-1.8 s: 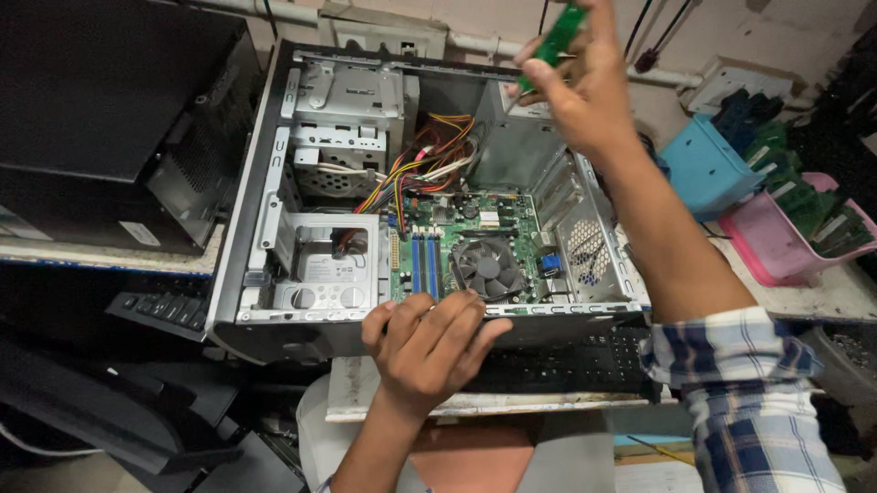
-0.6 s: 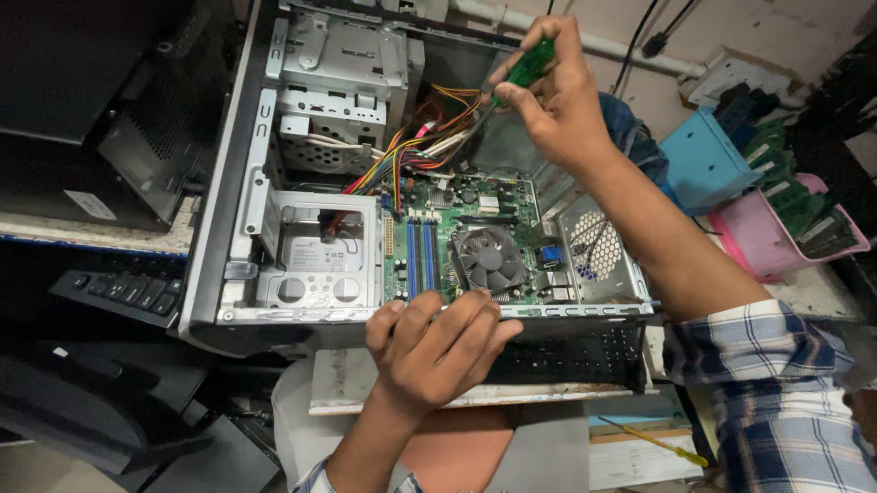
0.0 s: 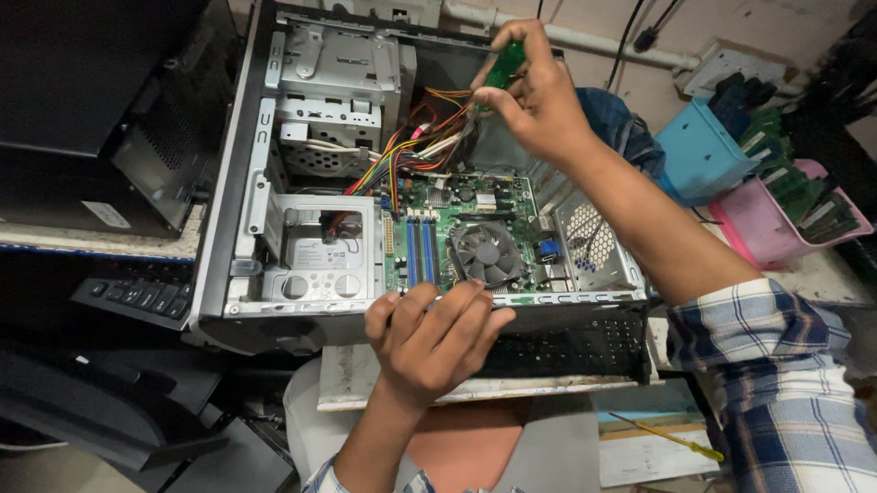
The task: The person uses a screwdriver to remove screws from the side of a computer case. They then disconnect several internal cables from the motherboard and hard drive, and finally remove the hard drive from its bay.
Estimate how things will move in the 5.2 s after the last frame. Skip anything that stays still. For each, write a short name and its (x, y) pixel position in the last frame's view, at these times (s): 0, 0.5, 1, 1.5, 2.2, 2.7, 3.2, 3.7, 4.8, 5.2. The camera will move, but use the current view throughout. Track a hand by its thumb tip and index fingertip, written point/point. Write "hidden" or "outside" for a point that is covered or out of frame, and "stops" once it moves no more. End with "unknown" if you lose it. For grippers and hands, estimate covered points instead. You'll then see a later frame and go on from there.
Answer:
green-handled screwdriver: (485, 96) (485, 99) (491, 96) (503, 97) (542, 85) (546, 73) (540, 79) (539, 80) (516, 91) (497, 103)
left hand: (503, 305)/(481, 301) (502, 306)/(481, 295) (496, 308)/(479, 297) (489, 305)/(477, 301) (488, 278)/(470, 271) (469, 230)/(420, 221) (470, 211)/(448, 205) (469, 210)/(445, 203) (453, 192)/(435, 210) (434, 186)/(423, 187)
right hand: (487, 89)/(500, 46) (478, 95)/(496, 49) (492, 84)/(515, 41) (503, 75)/(532, 36) (558, 49)/(583, 8) (574, 36)/outside (571, 37)/(584, 4) (569, 42)/outside (523, 56)/(554, 42) (493, 89)/(522, 58)

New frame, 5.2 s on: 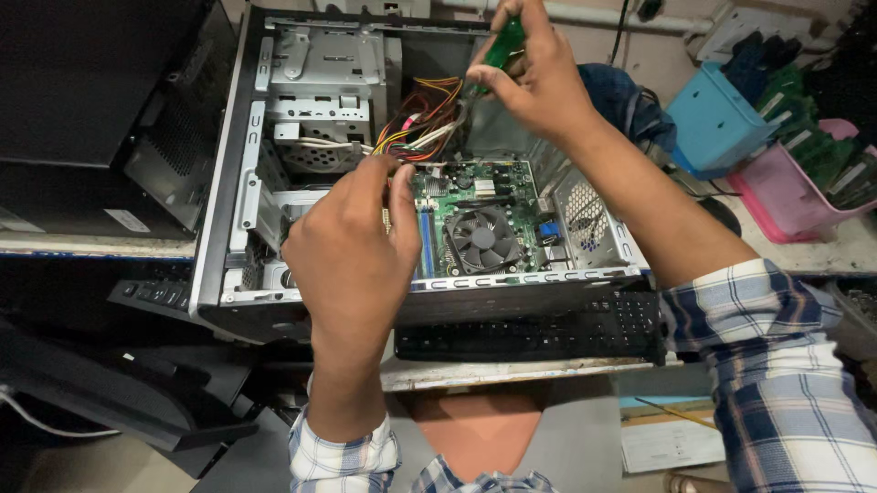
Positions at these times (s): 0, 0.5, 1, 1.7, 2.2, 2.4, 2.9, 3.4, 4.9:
green-handled screwdriver: (480, 82) (472, 86) (470, 86) (468, 87) (461, 87) (456, 89) (462, 88) (448, 94) (461, 91)
left hand: (402, 169)/(393, 171) (391, 166)/(389, 163) (395, 165)/(392, 169) (396, 166)/(392, 168) (395, 170)/(390, 170) (396, 171)/(392, 171) (399, 170)/(393, 170) (397, 164)/(379, 176) (419, 176)/(388, 173)
right hand: (475, 67)/(500, 32) (462, 75)/(482, 33) (459, 77)/(479, 36) (460, 78)/(474, 31) (466, 75)/(451, 9) (459, 66)/(448, 21) (459, 71)/(458, 22) (443, 66)/(432, 31) (463, 71)/(455, 37)

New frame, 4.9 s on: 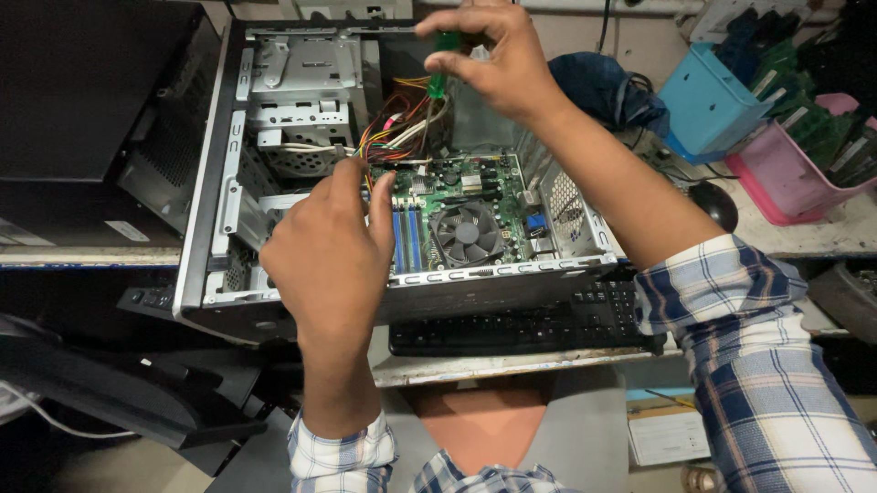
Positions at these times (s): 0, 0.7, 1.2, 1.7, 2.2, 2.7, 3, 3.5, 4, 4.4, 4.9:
green-handled screwdriver: (437, 89) (432, 90) (432, 95) (427, 91) (425, 97) (466, 32) (692, 83) (630, 224) hidden hidden hidden
left hand: (386, 176)/(357, 175) (387, 177)/(358, 177) (389, 176)/(360, 174) (384, 175)/(355, 180) (383, 177)/(354, 180) (363, 192)/(346, 191) (364, 186)/(346, 190) (349, 194)/(349, 174) (367, 201)/(358, 184) (343, 166)/(309, 140) (307, 133)/(308, 113)
right hand: (437, 69)/(427, 36) (432, 58)/(416, 28) (432, 67)/(415, 46) (431, 50)/(415, 29) (439, 62)/(409, 44) outside/(503, 3) (746, 115)/(782, 102) (630, 229)/(641, 230) (647, 212)/(655, 218) (472, 126)/(460, 119) (451, 166)/(416, 167)

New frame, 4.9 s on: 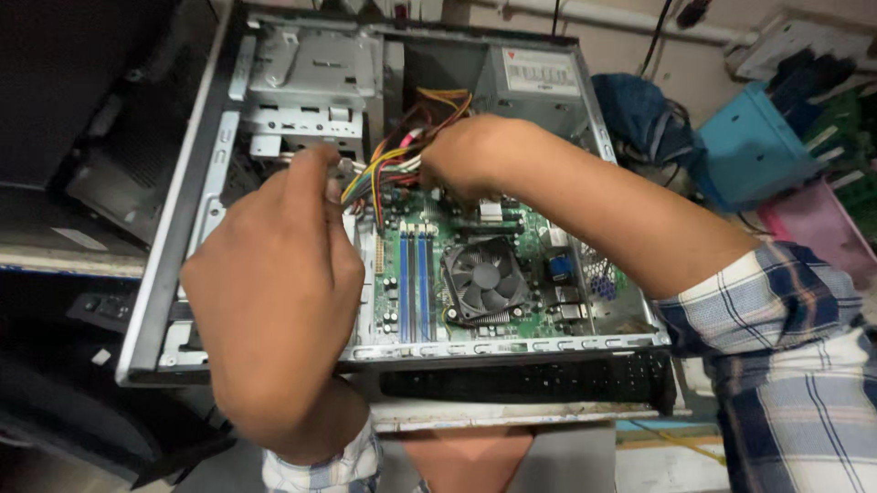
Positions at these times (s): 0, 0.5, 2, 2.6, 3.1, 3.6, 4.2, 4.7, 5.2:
bundle of multicoloured power cables: (407, 151) (406, 146) (371, 215) (371, 194) (379, 173) (379, 170) (386, 164) (387, 155) (411, 150)
left hand: (321, 190)/(324, 161) (315, 199)/(305, 173) (235, 198)/(196, 177) (238, 198)/(191, 176) (242, 199)/(192, 176) (243, 203)/(189, 180) (249, 205)/(191, 171) (239, 208)/(184, 176) (250, 208)/(190, 177)
right hand: (474, 201)/(433, 193) (455, 168)/(457, 164) (386, 227)/(373, 226) (385, 250)/(394, 230) (374, 272)/(378, 248) (371, 277)/(374, 247) (373, 273)/(376, 250) (366, 272)/(364, 233) (355, 238)/(258, 141)

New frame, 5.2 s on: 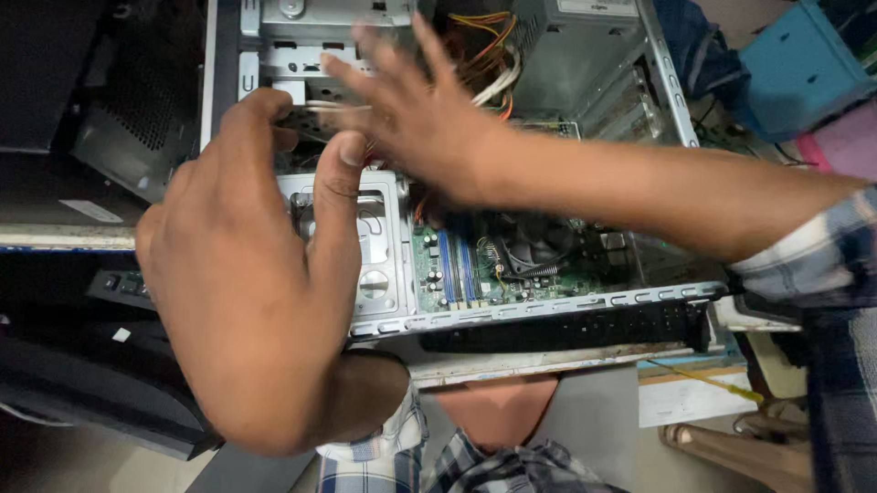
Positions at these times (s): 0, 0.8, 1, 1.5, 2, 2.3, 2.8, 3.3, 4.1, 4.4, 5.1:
bundle of multicoloured power cables: (473, 82) (466, 79) (474, 68) (482, 106) (495, 99) (473, 94) (469, 103) (467, 103) (469, 112) (468, 106) (454, 103)
left hand: (351, 138)/(273, 105) (359, 142)/(281, 104) (360, 132)/(287, 104) (366, 144)/(291, 120) (440, 227)/(428, 173) (413, 222)/(406, 182) (419, 222)/(397, 185) (417, 219)/(401, 185) (462, 87)/(433, 76) (455, 73)/(447, 56) (403, 119)/(367, 93)
right hand: (408, 185)/(313, 74) (370, 177)/(281, 122) (436, 220)/(307, 120) (491, 33)/outside (581, 52)/(593, 63) (605, 38)/(609, 48) (601, 44)/(609, 52) (605, 50)/(616, 52) (604, 42)/(607, 56) (618, 54)/(621, 69) (632, 45)/(624, 52)

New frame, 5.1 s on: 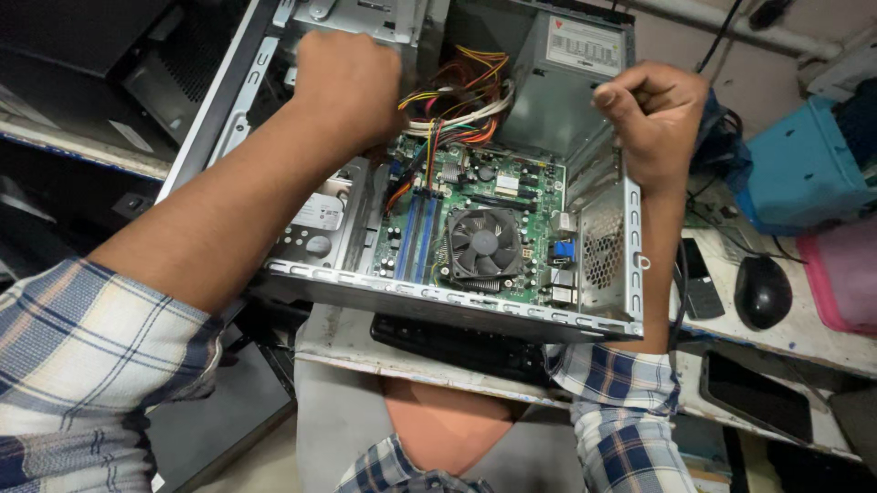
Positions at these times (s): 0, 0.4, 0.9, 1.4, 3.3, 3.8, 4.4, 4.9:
left hand: (400, 122)/(373, 93) (436, 141)/(422, 119) (461, 50)/(457, 38) (465, 64)/(449, 48) outside (409, 58)/(401, 40) (424, 71)/(414, 49) (417, 120)/(395, 94)
right hand: (605, 93)/(605, 101) (613, 96)/(608, 103) (620, 88)/(613, 99) (619, 85)/(614, 102) (637, 97)/(628, 109) (664, 91)/(648, 105) stops

